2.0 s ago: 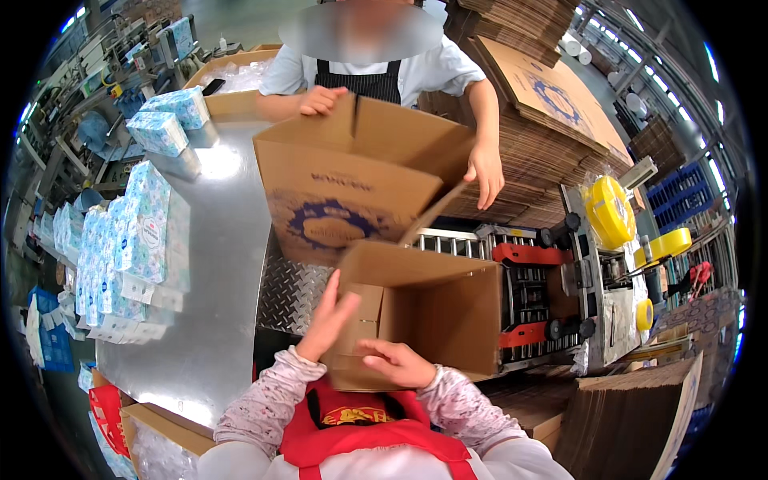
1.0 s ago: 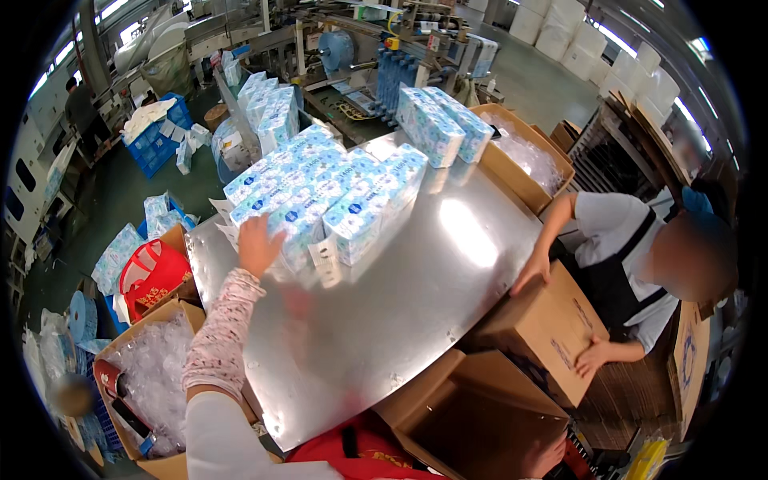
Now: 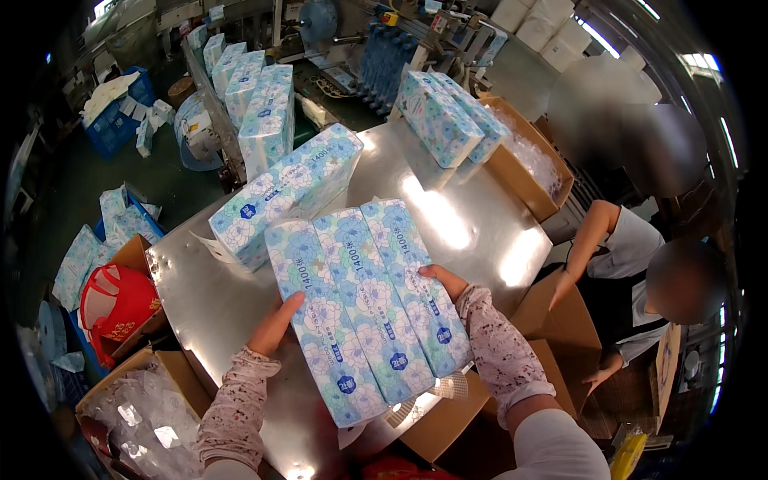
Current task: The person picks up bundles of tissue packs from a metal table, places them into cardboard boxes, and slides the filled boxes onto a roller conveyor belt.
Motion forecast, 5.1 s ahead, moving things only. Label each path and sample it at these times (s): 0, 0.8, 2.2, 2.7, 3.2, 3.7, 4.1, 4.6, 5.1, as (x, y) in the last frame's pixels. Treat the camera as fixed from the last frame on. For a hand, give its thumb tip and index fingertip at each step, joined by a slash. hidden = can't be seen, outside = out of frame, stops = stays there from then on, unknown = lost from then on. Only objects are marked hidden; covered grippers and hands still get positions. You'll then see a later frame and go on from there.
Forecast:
bundle of three blue floral tissue packs: (366, 306) outside (487, 477) stops
black smartphone: (143, 479) (143, 479) (143, 479) (143, 479) (143, 479) (143, 479) (143, 472) (139, 460) (139, 463)
left hand: (299, 300)/(305, 293) outside outside/(250, 476) outside outside outside outside (150, 479)/(143, 477) outside
right hand: (423, 274)/(409, 279) (599, 473)/(595, 443) (471, 452)/(474, 442) (482, 439)/(482, 431) (498, 450)/(499, 442) (517, 436)/(516, 432) (502, 432)/(501, 425) (491, 438)/(490, 426) (487, 438)/(485, 427)

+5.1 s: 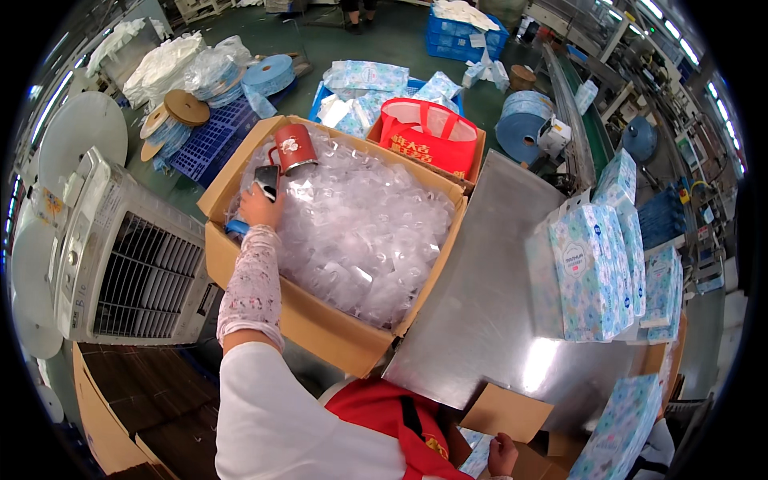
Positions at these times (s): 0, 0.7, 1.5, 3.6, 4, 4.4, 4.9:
brown MANHUA cardboard box: (504, 440) (504, 440) (504, 440) (504, 440) (467, 466) (470, 479) (472, 468)
bundle of three blue floral tissue packs: (596, 266) (596, 266) (603, 274) outside (477, 475) outside outside
black smartphone: (266, 182) (200, 239) hidden hidden hidden hidden hidden
left hand: (279, 195)/(256, 186) outside (615, 268)/(621, 242) (477, 453)/(492, 443) (501, 399)/(524, 388) (492, 422)/(506, 417) (484, 439)/(532, 434)
right hand: (496, 440)/(499, 434) (497, 437)/(503, 429) (498, 434)/(508, 429) outside (417, 477)/(468, 476) outside outside

